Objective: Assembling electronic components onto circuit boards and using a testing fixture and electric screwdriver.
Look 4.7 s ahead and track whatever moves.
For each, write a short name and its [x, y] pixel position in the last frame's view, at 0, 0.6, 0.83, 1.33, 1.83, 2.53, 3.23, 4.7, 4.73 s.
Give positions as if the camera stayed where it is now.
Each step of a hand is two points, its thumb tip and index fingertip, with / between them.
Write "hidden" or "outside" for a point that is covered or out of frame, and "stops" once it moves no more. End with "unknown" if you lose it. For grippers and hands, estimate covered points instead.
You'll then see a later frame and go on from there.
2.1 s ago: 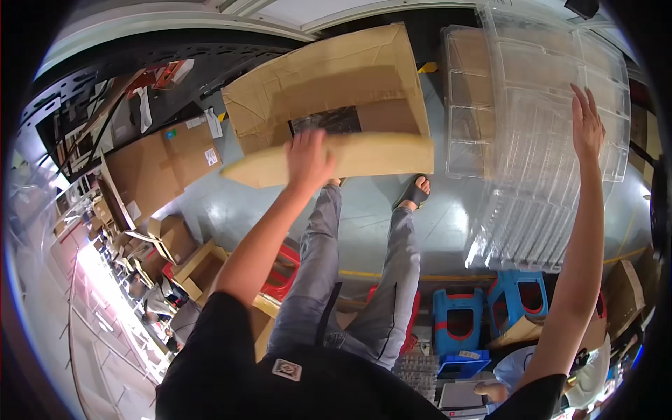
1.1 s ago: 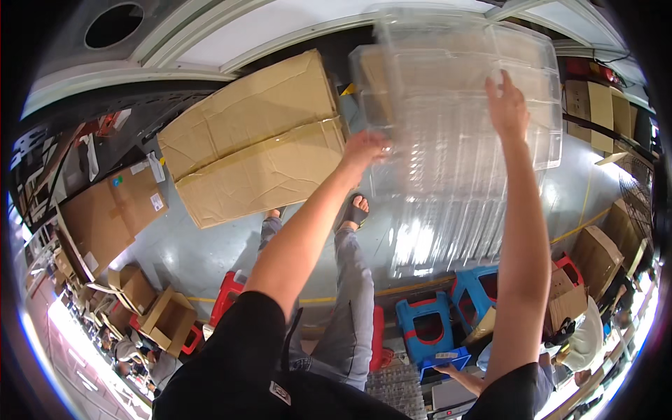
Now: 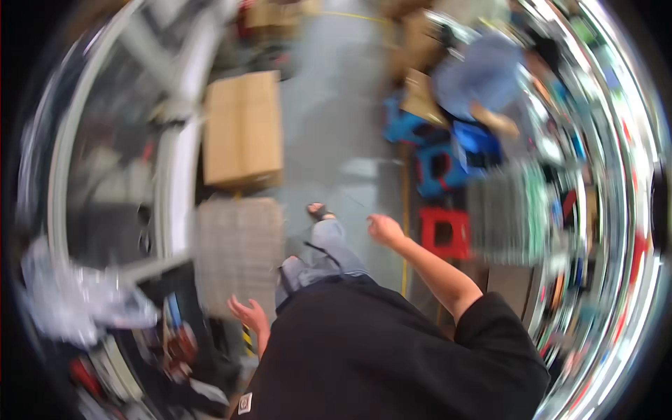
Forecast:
black plastic housing: hidden hidden hidden hidden hidden hidden [525, 275] [545, 283] [545, 283]
left hand: [249, 300]/[232, 296] [223, 244]/[220, 242] [277, 212]/[274, 209] [477, 209]/[480, 205] [492, 183]/[496, 176] [503, 153]/[507, 150] [493, 255]/[500, 258] [507, 311]/[511, 307] [507, 309]/[511, 307]
right hand: [371, 227]/[369, 220] [340, 315]/[335, 312] [382, 289]/[382, 285] [424, 321]/[427, 314] [423, 331]/[422, 329] [435, 280]/[432, 279] [401, 321]/[402, 317] [501, 312]/[502, 310] [502, 312]/[504, 309]

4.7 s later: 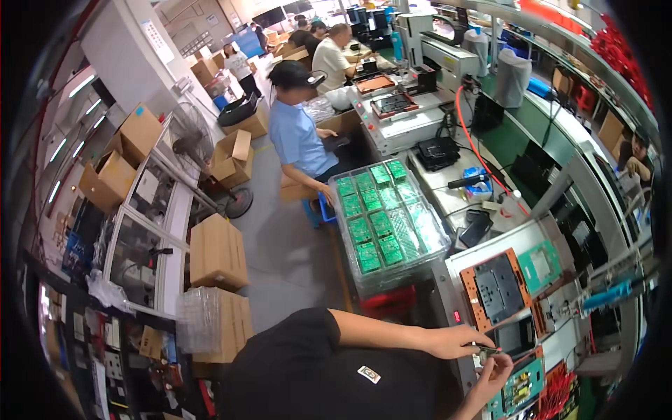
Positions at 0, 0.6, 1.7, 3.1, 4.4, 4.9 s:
small green circuit board: [486, 349] [490, 284] [484, 298] [486, 290] stops
green hinged fixture lid: [540, 266] [540, 266] [540, 266] [501, 308] [506, 263] [506, 263]
power circuit board with yellow transformer: hidden hidden hidden [409, 215] [486, 306] [480, 302]
left hand: [478, 355]/[494, 349] [469, 290]/[476, 289] [455, 302]/[464, 300] [409, 225]/[410, 217] [473, 297]/[481, 288] [454, 309]/[461, 302]
right hand: [492, 360]/[496, 355] [484, 318]/[487, 313] [513, 313]/[524, 309] [483, 346]/[489, 342] [473, 345]/[490, 338] [462, 334]/[479, 327]

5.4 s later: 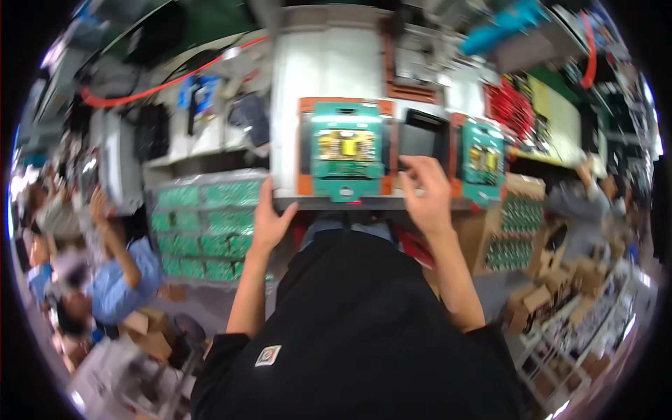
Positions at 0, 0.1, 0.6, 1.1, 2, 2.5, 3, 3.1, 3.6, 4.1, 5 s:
green hinged fixture lid: [482, 160] [482, 160] [448, 159] [418, 147] [442, 72] stops
black housing with mounted circuit boards: [483, 159] [483, 159] [483, 159] [483, 159] [483, 159] [443, 205] [428, 207] [421, 206] [425, 189] [454, 187] [489, 205]
short red wire: hidden hidden hidden hidden hidden hidden hidden hidden [500, 68] [436, 162] [448, 171]
left hand: [291, 202]/[269, 174] [282, 208]/[257, 179] [212, 182]/[199, 164] [270, 162]/[274, 150] [362, 225]/[364, 215] [376, 224]/[360, 193] [358, 228]/[338, 196] [355, 226]/[335, 195] [368, 208]/[346, 175] [400, 200]/[388, 178] [429, 209]/[429, 186]
right hand: [405, 175]/[405, 160] [403, 186]/[402, 175] [424, 182]/[428, 191] [379, 184]/[391, 177] [425, 118]/[424, 113] [427, 155]/[423, 145] [467, 90]/[468, 88] [471, 88]/[472, 86] [503, 74]/[499, 64] [444, 165]/[442, 156] [452, 172]/[450, 168]

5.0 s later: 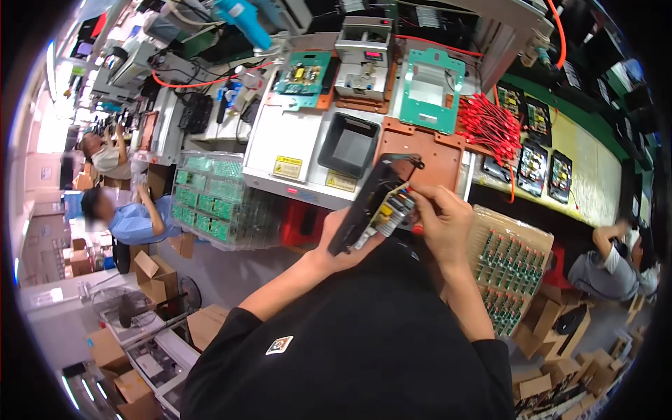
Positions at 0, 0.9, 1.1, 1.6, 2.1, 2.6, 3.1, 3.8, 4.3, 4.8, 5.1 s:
black housing with mounted circuit boards: [376, 205] [585, 211] [594, 184] stops
black plastic housing: hidden hidden hidden hidden hidden [189, 138] [401, 173] [412, 169] [418, 168] stops
small green circuit board: hidden hidden hidden hidden hidden hidden hidden [483, 253] [424, 197] [412, 188] [412, 189]
left hand: [383, 228]/[382, 201] [388, 251]/[399, 234] [370, 246]/[379, 225] [271, 151]/[277, 146] [215, 121]/[208, 113] [199, 144]/[193, 137] [377, 186]/[384, 177] [402, 184]/[416, 172] [401, 191]/[405, 185] [390, 186]/[400, 174] [382, 165]/[396, 180]
right hand: [415, 194]/[414, 189] [571, 224]/[567, 218] [575, 211]/[565, 212] [550, 197]/[548, 194] [503, 258]/[509, 245] [471, 283]/[479, 272] [445, 278]/[446, 273] [493, 236]/[498, 231] [436, 199]/[431, 197] [427, 191]/[432, 170] [470, 90]/[468, 88]

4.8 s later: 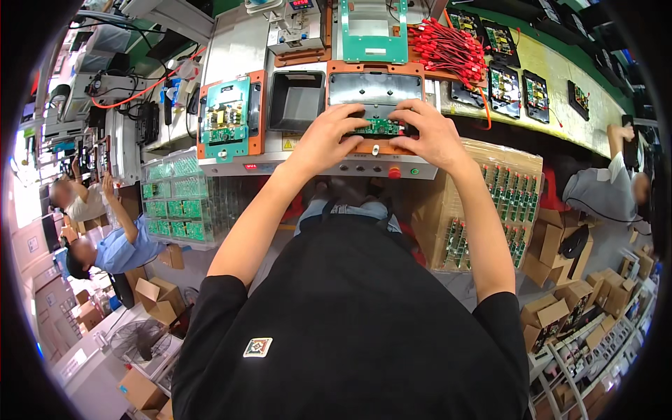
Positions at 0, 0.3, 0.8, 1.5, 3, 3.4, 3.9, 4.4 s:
green hinged fixture lid: [227, 118] [227, 118] [227, 118] [227, 118] [227, 118] [227, 118] [227, 118] [247, 101]
green hinged fixture lid: [374, 28] [374, 28] [376, 104] [489, 95] [375, 43] stops
small green circuit board: [380, 127] [371, 60] stops
power circuit board with yellow transformer: hidden hidden hidden [169, 171] [376, 107] [377, 102] [375, 37] [375, 37]
left hand: [359, 134]/[367, 119] [344, 113]/[364, 126] [369, 146]/[356, 167] [197, 164]/[187, 163] [362, 130]/[360, 110] [346, 132]/[343, 118] [359, 155]/[352, 159] [288, 130]/[278, 122]
right hand: [401, 132]/[401, 109] [425, 21]/[423, 22] [398, 149]/[398, 138] [505, 137]/[505, 131] [390, 131]/[393, 108] [401, 127]/[404, 102] [448, 154]/[447, 144] [423, 154]/[417, 149]

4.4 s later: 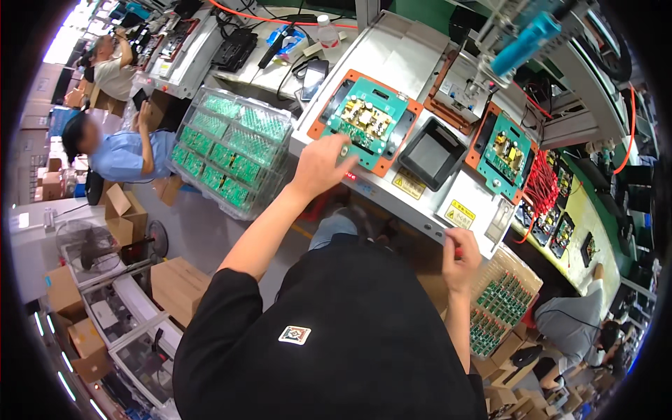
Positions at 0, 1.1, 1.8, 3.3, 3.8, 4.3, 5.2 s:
black plastic housing: [365, 121] [343, 178] [366, 213] [428, 201] [444, 234] [448, 238] [489, 251]
small green circuit board: [356, 135] [310, 199] [336, 235] [412, 241] [422, 267] [425, 271] [472, 256]
green hinged fixture lid: [364, 122] [393, 73] stops
power circuit board with yellow transformer: [366, 118] [336, 184] [359, 217] [435, 218] [458, 249] [462, 252] [489, 258]
short red wire: hidden hidden [499, 143] [462, 214] [446, 217] [446, 217] [474, 264]
left hand: [351, 155]/[347, 142] [312, 197]/[323, 170] [322, 216]/[326, 189] [390, 215]/[389, 186] [399, 236]/[402, 216] [402, 238]/[406, 221] [435, 247]/[437, 231]
right hand: [450, 239]/[449, 233] [399, 176]/[401, 165] [500, 148]/[504, 143] [473, 218]/[476, 214] [447, 227]/[455, 223] [447, 227]/[455, 223] [462, 271]/[467, 255]

